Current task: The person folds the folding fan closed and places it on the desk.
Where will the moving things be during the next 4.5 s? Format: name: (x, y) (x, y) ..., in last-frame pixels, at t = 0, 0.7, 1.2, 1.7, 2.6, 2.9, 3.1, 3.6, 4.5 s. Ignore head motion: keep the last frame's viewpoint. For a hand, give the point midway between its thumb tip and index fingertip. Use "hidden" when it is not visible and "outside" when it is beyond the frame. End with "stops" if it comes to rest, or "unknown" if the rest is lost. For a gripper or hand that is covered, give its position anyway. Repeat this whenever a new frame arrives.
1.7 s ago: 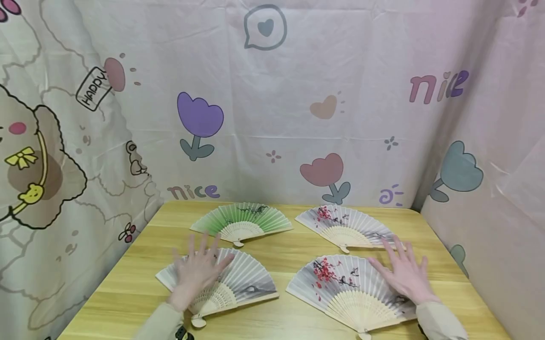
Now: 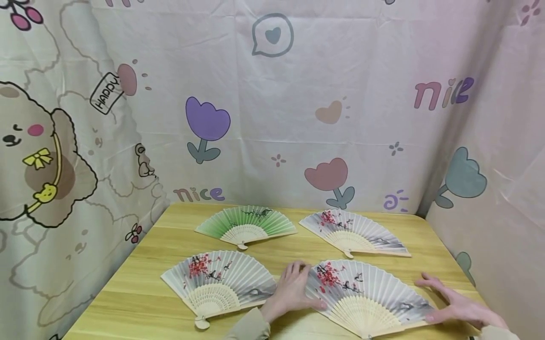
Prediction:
white folding fan with red blossoms: (363, 296) (362, 297) (360, 298) (359, 297) (361, 287) (360, 277) (360, 269) (356, 249) (350, 237)
left hand: (314, 289) (311, 295) (312, 293) (311, 292) (307, 281) (303, 272) (301, 266) (295, 257) (287, 251)
right hand: (418, 301) (420, 308) (419, 307) (420, 310) (422, 297) (424, 291) (426, 285) unknown

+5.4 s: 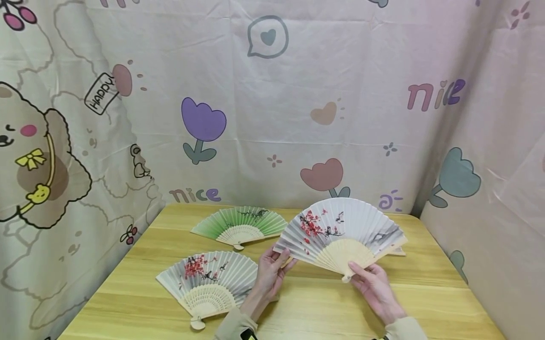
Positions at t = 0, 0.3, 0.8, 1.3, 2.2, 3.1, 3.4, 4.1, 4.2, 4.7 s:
white folding fan with red blossoms: (342, 236) (336, 235) (328, 237) (324, 240) (319, 244) (318, 246) (314, 250) stops
left hand: (283, 248) (290, 251) (297, 259) (299, 263) (298, 261) (299, 264) stops
right hand: (348, 266) (341, 265) (331, 266) (327, 269) (327, 273) (323, 275) (322, 276) stops

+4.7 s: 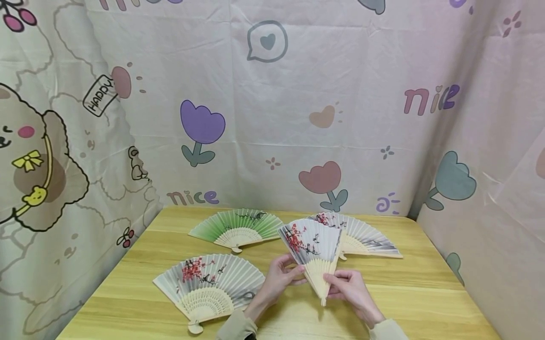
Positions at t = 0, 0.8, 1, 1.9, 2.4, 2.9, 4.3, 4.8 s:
white folding fan with red blossoms: (314, 253) (314, 256) (314, 256) (311, 256) (310, 256) (310, 256) (309, 261) (307, 263)
right hand: (318, 281) (318, 283) (318, 283) (317, 285) (317, 287) (317, 288) (315, 293) (313, 293)

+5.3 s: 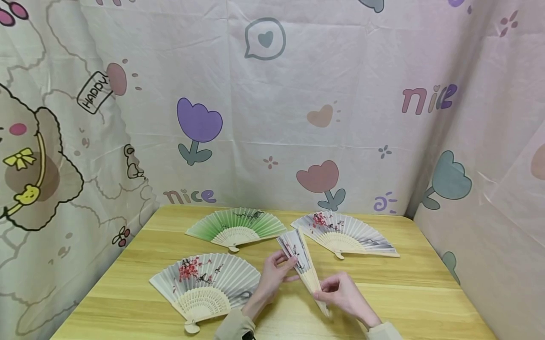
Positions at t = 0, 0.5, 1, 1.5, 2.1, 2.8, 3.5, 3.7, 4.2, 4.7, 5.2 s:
white folding fan with red blossoms: (303, 265) (303, 266) (303, 267) (303, 269) (303, 269) (303, 270) (305, 275) (307, 276) (317, 279) (326, 282) (331, 288)
left hand: (292, 258) (291, 256) (291, 256) (292, 259) (292, 260) (293, 258) (295, 258) (297, 257) (304, 253) (313, 255) (318, 261)
right hand: (310, 299) (311, 301) (311, 302) (313, 305) (313, 306) (314, 307) (312, 306) (311, 304) (319, 301) (330, 305) (334, 309)

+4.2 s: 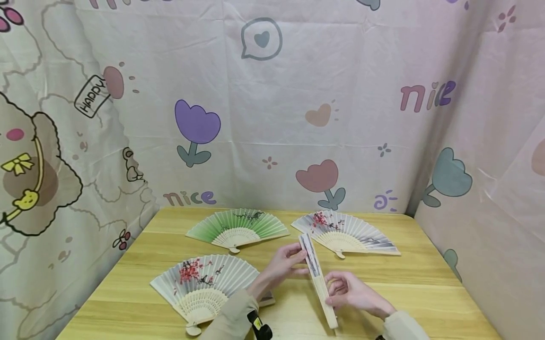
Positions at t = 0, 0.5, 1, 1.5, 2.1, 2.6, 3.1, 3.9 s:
white folding fan with red blossoms: (318, 279) (327, 282) (332, 287) (334, 289) stops
left hand: (305, 253) (313, 255) (319, 261) (322, 265) (322, 268) (321, 266) (321, 266) (316, 255)
right hand: (320, 301) (332, 305) (335, 308) (338, 310) (339, 310) (339, 309) (340, 308) (350, 267)

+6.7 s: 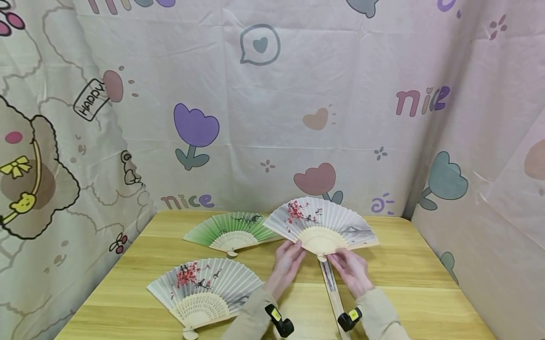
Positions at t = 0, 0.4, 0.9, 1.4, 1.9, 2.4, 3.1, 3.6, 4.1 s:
white folding fan with red blossoms: (321, 226) (318, 224) (314, 221) (312, 220) (309, 222) stops
left hand: (296, 240) (293, 242) (289, 240) (287, 240) (286, 243) stops
right hand: (333, 252) (331, 253) (329, 251) (325, 250) (324, 252) (323, 254) (320, 254) stops

